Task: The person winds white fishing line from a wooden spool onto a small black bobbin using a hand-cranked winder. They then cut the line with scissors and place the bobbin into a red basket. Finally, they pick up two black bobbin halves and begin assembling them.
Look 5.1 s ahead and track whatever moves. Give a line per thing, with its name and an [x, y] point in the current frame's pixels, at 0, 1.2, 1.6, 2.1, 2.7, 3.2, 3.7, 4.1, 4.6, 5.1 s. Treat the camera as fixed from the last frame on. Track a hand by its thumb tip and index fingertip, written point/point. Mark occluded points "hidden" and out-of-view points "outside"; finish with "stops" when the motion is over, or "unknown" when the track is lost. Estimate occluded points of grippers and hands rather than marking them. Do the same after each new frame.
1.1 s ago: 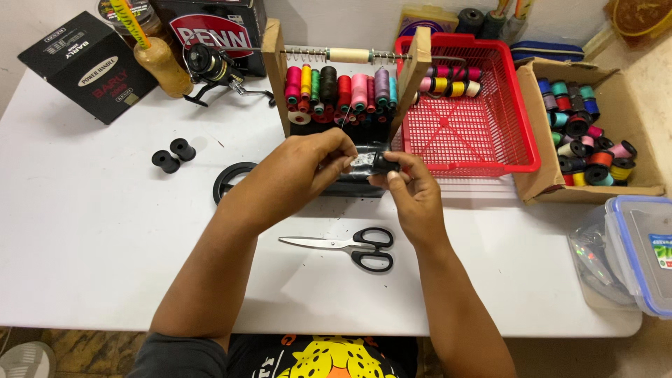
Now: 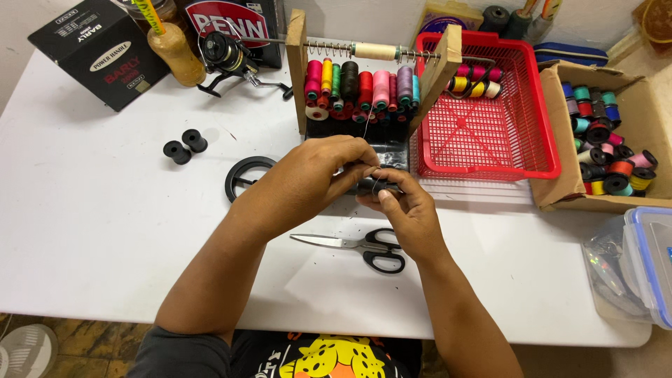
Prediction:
small black bobbin: [376, 186] [372, 190] [371, 190] [370, 189] [375, 195] [378, 199] [395, 195] [407, 188] [413, 173] [389, 180]
white fishing line: [366, 126] [366, 125] [366, 125] [366, 125] [364, 123] [367, 124] [373, 132] [373, 134] [372, 144] [368, 142]
left hand: [368, 170]/[376, 168] [368, 158]/[375, 159] [370, 161]/[376, 160] [369, 160]/[374, 161] [363, 154]/[368, 153] [375, 156]/[382, 155] [385, 168]/[390, 170] [380, 178]/[385, 181] [380, 212]/[381, 213] [377, 206]/[377, 205]
right hand: [384, 191]/[376, 174] [372, 205]/[373, 183] [372, 205]/[370, 183] [369, 206]/[369, 183] [376, 205]/[382, 185] [379, 209]/[385, 192] [392, 209]/[405, 185] [404, 200]/[415, 184] [412, 183]/[422, 165] [389, 192]/[396, 174]

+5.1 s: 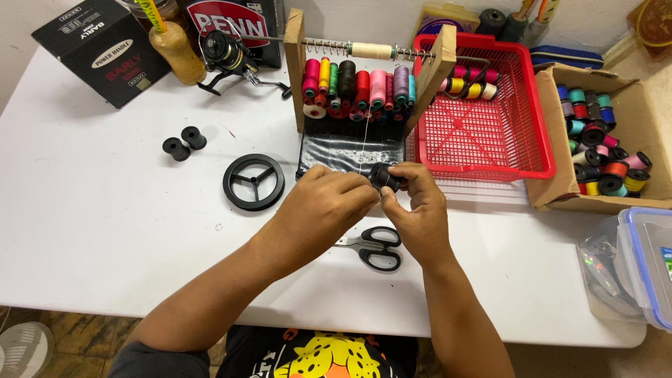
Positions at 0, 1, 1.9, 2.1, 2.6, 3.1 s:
small black bobbin: [385, 177] [371, 195] [389, 177] [383, 180] [374, 193] [366, 196]
white fishing line: [364, 140] [365, 130] [359, 141] [358, 140] [358, 130] [356, 129]
left hand: [372, 202]/[372, 201] [373, 173]/[377, 172] [372, 212]/[371, 212] [373, 207]/[372, 205] [371, 179]/[374, 176] [370, 175]/[374, 178]
right hand: [384, 189]/[391, 172] [372, 205]/[379, 189] [391, 188]/[403, 174] [381, 193]/[392, 177] [370, 201]/[377, 187] [367, 207]/[374, 191]

